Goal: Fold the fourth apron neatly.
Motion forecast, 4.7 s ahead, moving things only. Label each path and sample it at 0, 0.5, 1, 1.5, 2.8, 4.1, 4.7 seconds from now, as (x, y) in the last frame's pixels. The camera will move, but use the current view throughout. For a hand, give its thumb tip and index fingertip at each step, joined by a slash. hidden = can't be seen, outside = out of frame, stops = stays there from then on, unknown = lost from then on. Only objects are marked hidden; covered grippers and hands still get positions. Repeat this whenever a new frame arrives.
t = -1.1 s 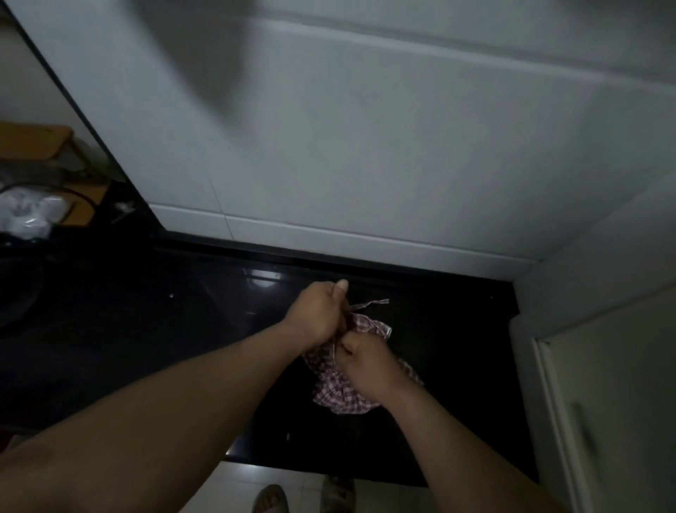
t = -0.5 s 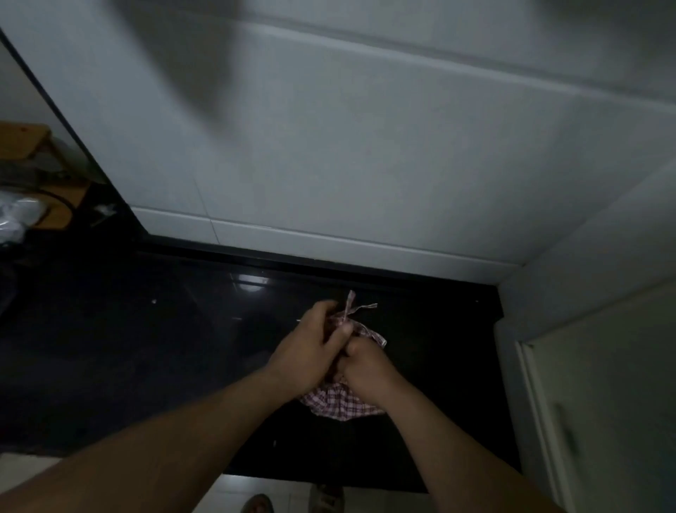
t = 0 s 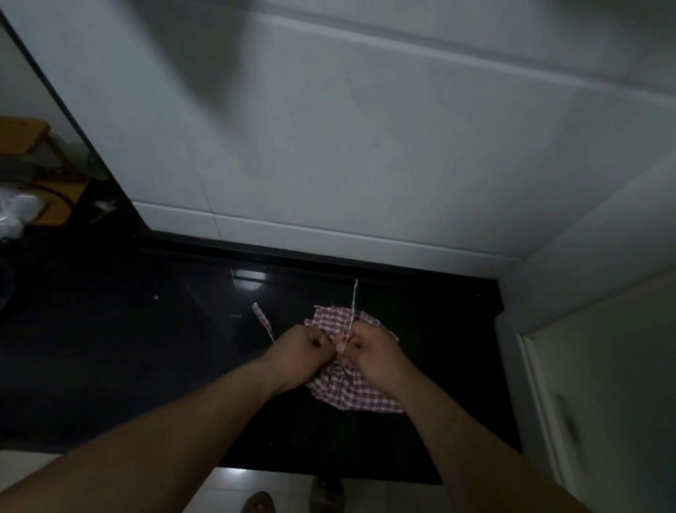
red and white checkered apron: (352, 360) (353, 357) (352, 358) (353, 350) (358, 351) (356, 341) (362, 340)
left hand: (334, 350)/(330, 361) (345, 355)/(339, 356) (342, 347)/(328, 357) (340, 337)/(344, 341) (348, 344)/(345, 341) (309, 320)/(299, 330) (316, 321)/(302, 323)
right hand: (340, 344)/(340, 350) (346, 341)/(337, 332) (344, 344)/(339, 344) (352, 339)/(344, 344) (358, 328)/(355, 332) (372, 344)/(370, 354) (373, 338)/(380, 346)

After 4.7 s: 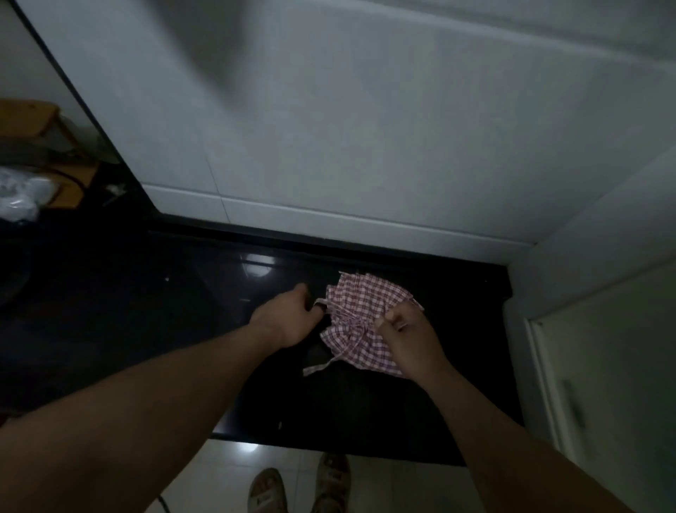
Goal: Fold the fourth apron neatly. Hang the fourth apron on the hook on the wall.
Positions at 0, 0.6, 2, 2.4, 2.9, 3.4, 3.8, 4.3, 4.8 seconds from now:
red and white checkered apron: (368, 323) (367, 324) (442, 327) (485, 274) outside outside outside outside outside
left hand: (322, 303)/(308, 305) (357, 319)/(349, 284) (451, 248)/(433, 255) (529, 185)/(509, 186) outside unknown
right hand: (379, 320)/(385, 328) (374, 315)/(385, 287) (467, 266)/(460, 264) (540, 204)/(537, 199) outside unknown

